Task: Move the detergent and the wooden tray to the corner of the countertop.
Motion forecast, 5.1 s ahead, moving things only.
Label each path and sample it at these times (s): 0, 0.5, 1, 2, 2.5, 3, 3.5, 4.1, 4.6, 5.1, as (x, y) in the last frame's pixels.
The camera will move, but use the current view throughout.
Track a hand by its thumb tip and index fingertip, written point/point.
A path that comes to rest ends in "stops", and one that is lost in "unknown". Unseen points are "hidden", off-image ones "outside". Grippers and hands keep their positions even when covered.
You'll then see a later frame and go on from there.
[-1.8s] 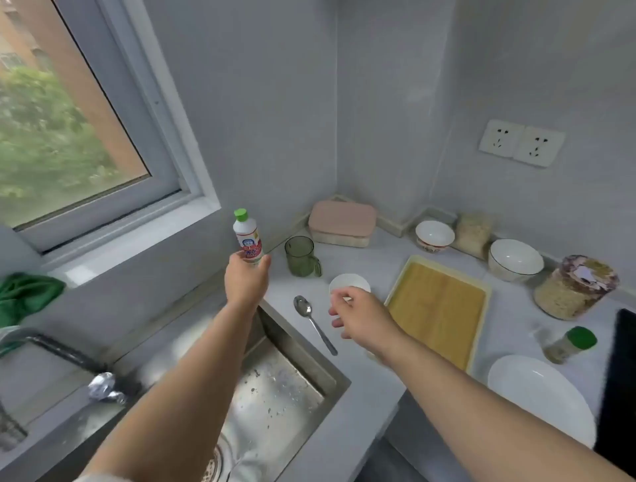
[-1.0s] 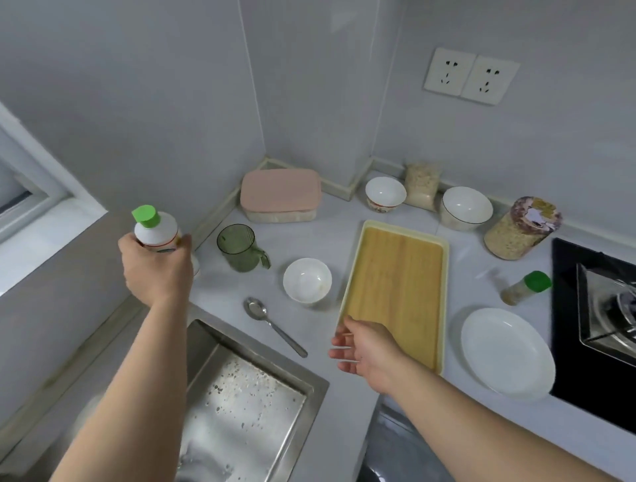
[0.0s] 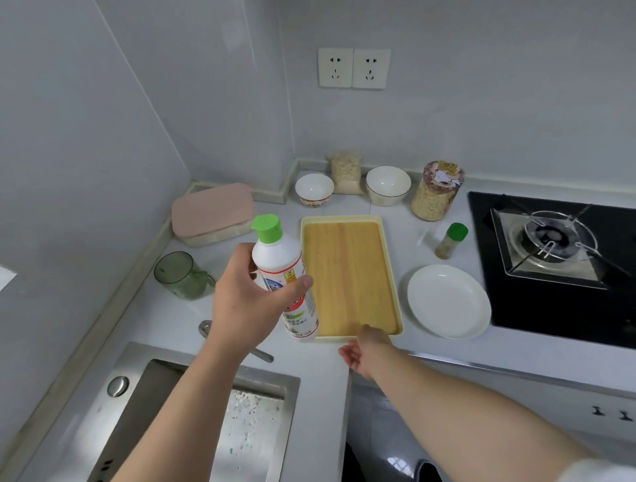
white detergent bottle with green cap: (285, 279) (292, 245) (588, 255) outside outside outside outside outside outside outside
wooden tray with cream rim: (350, 276) (344, 259) (514, 299) outside outside outside outside outside outside outside
left hand: (307, 281)/(275, 255) (321, 236)/(283, 216) outside/(592, 193) unknown
right hand: (363, 335)/(350, 340) (366, 289)/(358, 288) (555, 335)/(533, 323) outside outside outside outside outside outside outside

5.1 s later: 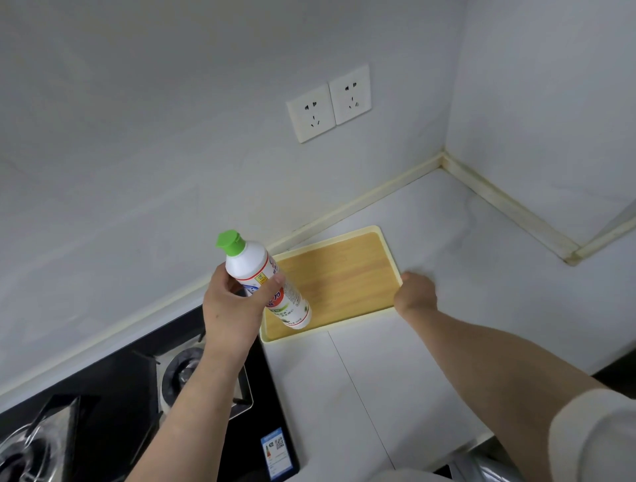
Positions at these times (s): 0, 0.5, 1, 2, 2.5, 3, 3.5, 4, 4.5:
white detergent bottle with green cap: (265, 281) (279, 278) (361, 253) (588, 236) stops
wooden tray with cream rim: (328, 283) (313, 270) (347, 268) (347, 268) (347, 268) (347, 268) (317, 298) (337, 325) (344, 308)
left hand: (280, 276)/(258, 263) (294, 275)/(272, 260) (379, 255)/(355, 235) (614, 249)/(586, 216) (575, 256)/(545, 220) (332, 312)/(318, 294) (320, 351)/(318, 323) (320, 413)/(328, 364) (215, 471)/(222, 441)
right hand: (410, 289)/(409, 275) (388, 276)/(386, 258) (427, 315)/(421, 294) (582, 356)/(567, 336) (578, 344)/(566, 324) (468, 317)/(450, 303) (395, 338)/(381, 323) (396, 366)/(388, 353) (289, 416)/(287, 398)

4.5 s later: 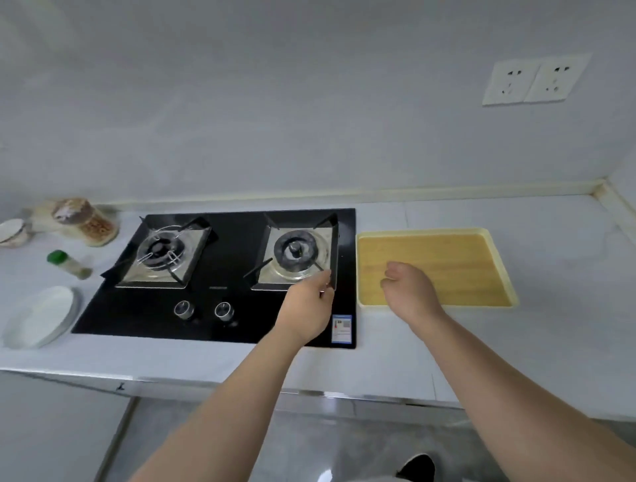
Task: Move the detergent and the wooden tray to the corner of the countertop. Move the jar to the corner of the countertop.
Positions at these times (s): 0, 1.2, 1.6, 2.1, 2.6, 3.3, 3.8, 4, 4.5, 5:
oat jar with Snoopy lid: (86, 222) (86, 222) (86, 222) (81, 224) outside outside outside outside outside (388, 370)
left hand: (327, 288)/(332, 277) outside outside outside outside outside outside outside (141, 420)/(206, 481) (385, 342)/(414, 382)
right hand: (391, 284)/(386, 277) outside outside/(38, 197) (36, 224)/(48, 197) outside outside outside outside outside (328, 364)/(496, 354)

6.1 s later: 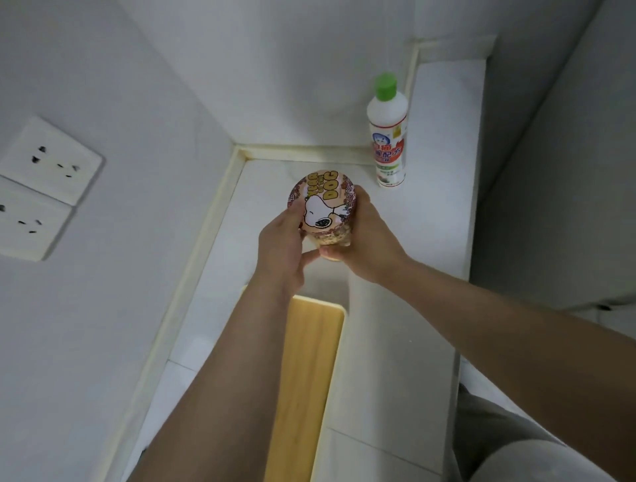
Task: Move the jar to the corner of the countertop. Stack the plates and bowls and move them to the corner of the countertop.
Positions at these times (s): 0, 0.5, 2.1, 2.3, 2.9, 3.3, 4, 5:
oat jar with Snoopy lid: (325, 212) (329, 198) (343, 159) stops
left hand: (303, 203)/(318, 204) (307, 187)/(319, 186) (311, 172)/(303, 173) (274, 269)/(258, 262) outside unknown
right hand: (320, 252)/(341, 195) (324, 227)/(344, 182) (348, 210)/(349, 205) (334, 241)/(323, 230) outside unknown

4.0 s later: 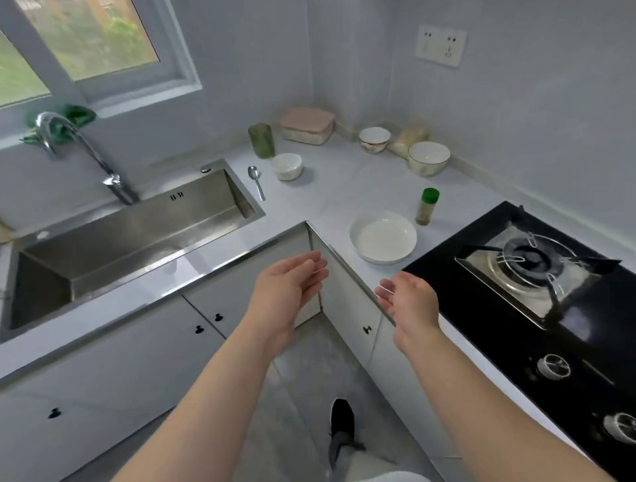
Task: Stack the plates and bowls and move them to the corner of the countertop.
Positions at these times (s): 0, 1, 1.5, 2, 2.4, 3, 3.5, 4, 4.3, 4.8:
white plate: (384, 238) (386, 231) (424, 183) (429, 182) (459, 182) (595, 258) outside hidden hidden hidden
white bowl with dark rim: (428, 158) (428, 158) (428, 158) (426, 156) (425, 133) (547, 138) outside outside hidden hidden
left hand: (311, 268)/(320, 260) (348, 163)/(353, 167) (411, 141)/(408, 152) (421, 150)/(408, 163) (417, 130)/(407, 147) (489, 132)/(502, 135) outside unknown
right hand: (396, 281)/(393, 273) (386, 242)/(391, 245) (404, 194)/(412, 195) (406, 191)/(417, 194) (428, 195)/(439, 198) (527, 273)/(538, 282) outside unknown

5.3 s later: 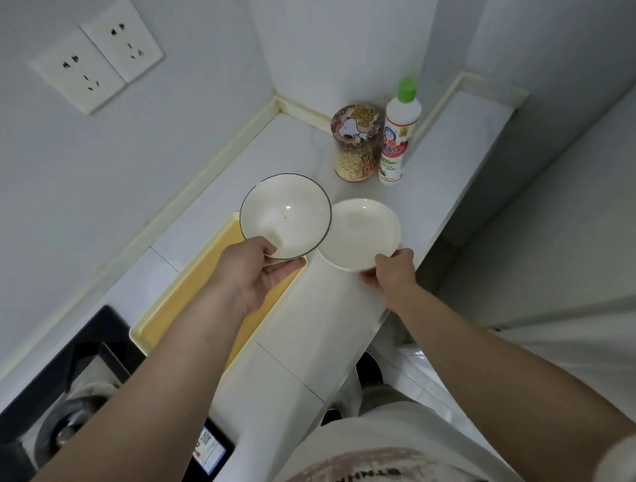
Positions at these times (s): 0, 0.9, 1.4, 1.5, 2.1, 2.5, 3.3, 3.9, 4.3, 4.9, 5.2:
white bowl with dark rim: (285, 217) (356, 229) (355, 229) (355, 228) (355, 228) hidden hidden hidden hidden hidden hidden
left hand: (276, 255)/(282, 245) (335, 251)/(336, 245) (337, 238)/(333, 251) (322, 244)/(321, 257) outside unknown
right hand: (378, 263)/(387, 253) (387, 271)/(390, 257) (388, 270)/(391, 261) (391, 259)/(393, 258) outside unknown

